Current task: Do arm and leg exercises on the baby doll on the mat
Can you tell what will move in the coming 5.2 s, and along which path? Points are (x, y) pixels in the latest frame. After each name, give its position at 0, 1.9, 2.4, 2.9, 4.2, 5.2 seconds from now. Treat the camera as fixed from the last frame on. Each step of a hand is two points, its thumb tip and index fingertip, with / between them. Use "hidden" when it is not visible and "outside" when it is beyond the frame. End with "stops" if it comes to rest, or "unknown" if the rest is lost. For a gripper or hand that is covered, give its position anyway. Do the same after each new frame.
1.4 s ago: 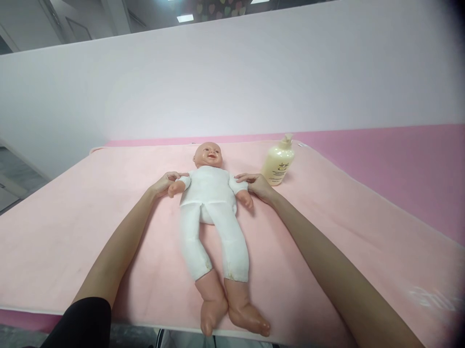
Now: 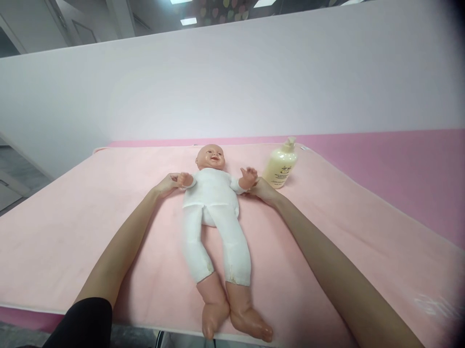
left hand: (186, 186)/(188, 180) (227, 322)/(246, 316) unknown
right hand: (240, 191)/(239, 188) (246, 200)/(247, 191) (259, 198)/(252, 175) (238, 165)/(242, 154) (231, 185)/(234, 174) (247, 177)/(249, 176)

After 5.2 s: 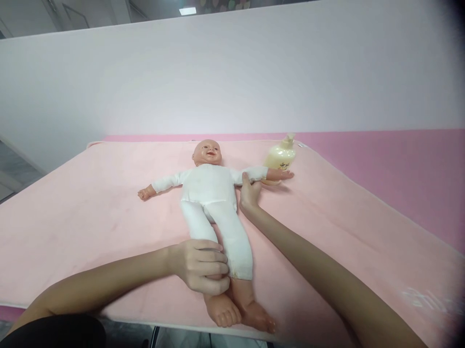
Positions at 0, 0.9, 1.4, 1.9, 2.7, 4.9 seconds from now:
left hand: (227, 285)/(226, 282) (221, 253)/(220, 242) (221, 291)/(219, 280) unknown
right hand: (245, 173)/(247, 172) (231, 177)/(236, 175) (254, 168)/(250, 168) (235, 185)/(231, 170) (247, 171)/(248, 172) (223, 182)/(230, 164)

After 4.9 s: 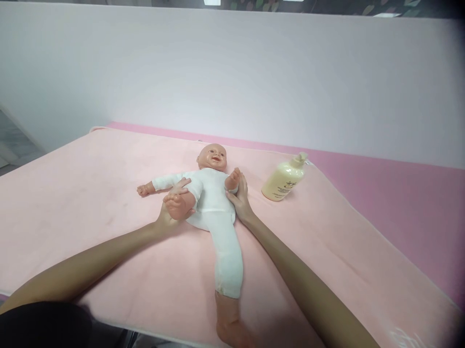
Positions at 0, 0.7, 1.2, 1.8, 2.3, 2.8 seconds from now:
left hand: (195, 210)/(191, 186) (202, 234)/(203, 219) (200, 272)/(201, 276) (204, 243)/(203, 218) (205, 282)/(212, 261) (193, 232)/(189, 209)
right hand: (226, 190)/(235, 172) (227, 189)/(233, 175) (261, 182)/(257, 178) (236, 194)/(229, 179) (234, 186)/(237, 182) (246, 186)/(246, 181)

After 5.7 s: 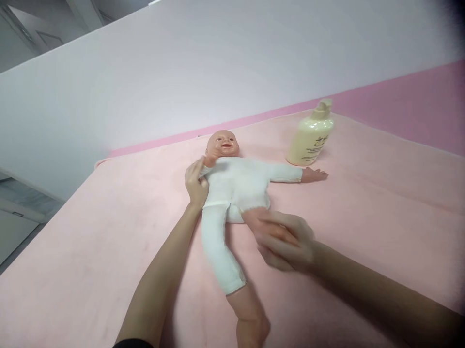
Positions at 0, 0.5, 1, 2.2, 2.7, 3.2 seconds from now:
left hand: (200, 177)/(203, 158) (193, 175)/(181, 161) (202, 179)/(212, 162) (193, 174)/(186, 160) (197, 180)/(204, 164) (193, 174)/(176, 162)
right hand: (259, 239)/(249, 240) (257, 340)/(272, 326) (296, 217)/(285, 203) unknown

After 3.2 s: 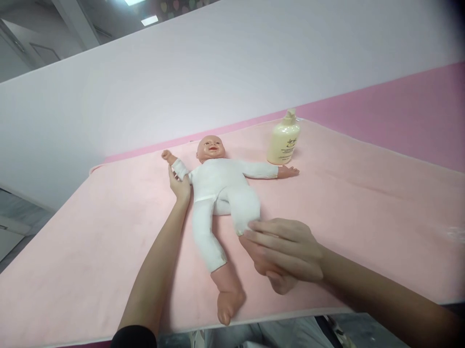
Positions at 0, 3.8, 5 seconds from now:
left hand: (186, 176)/(170, 165) (186, 179)/(183, 164) (178, 179)/(163, 173)

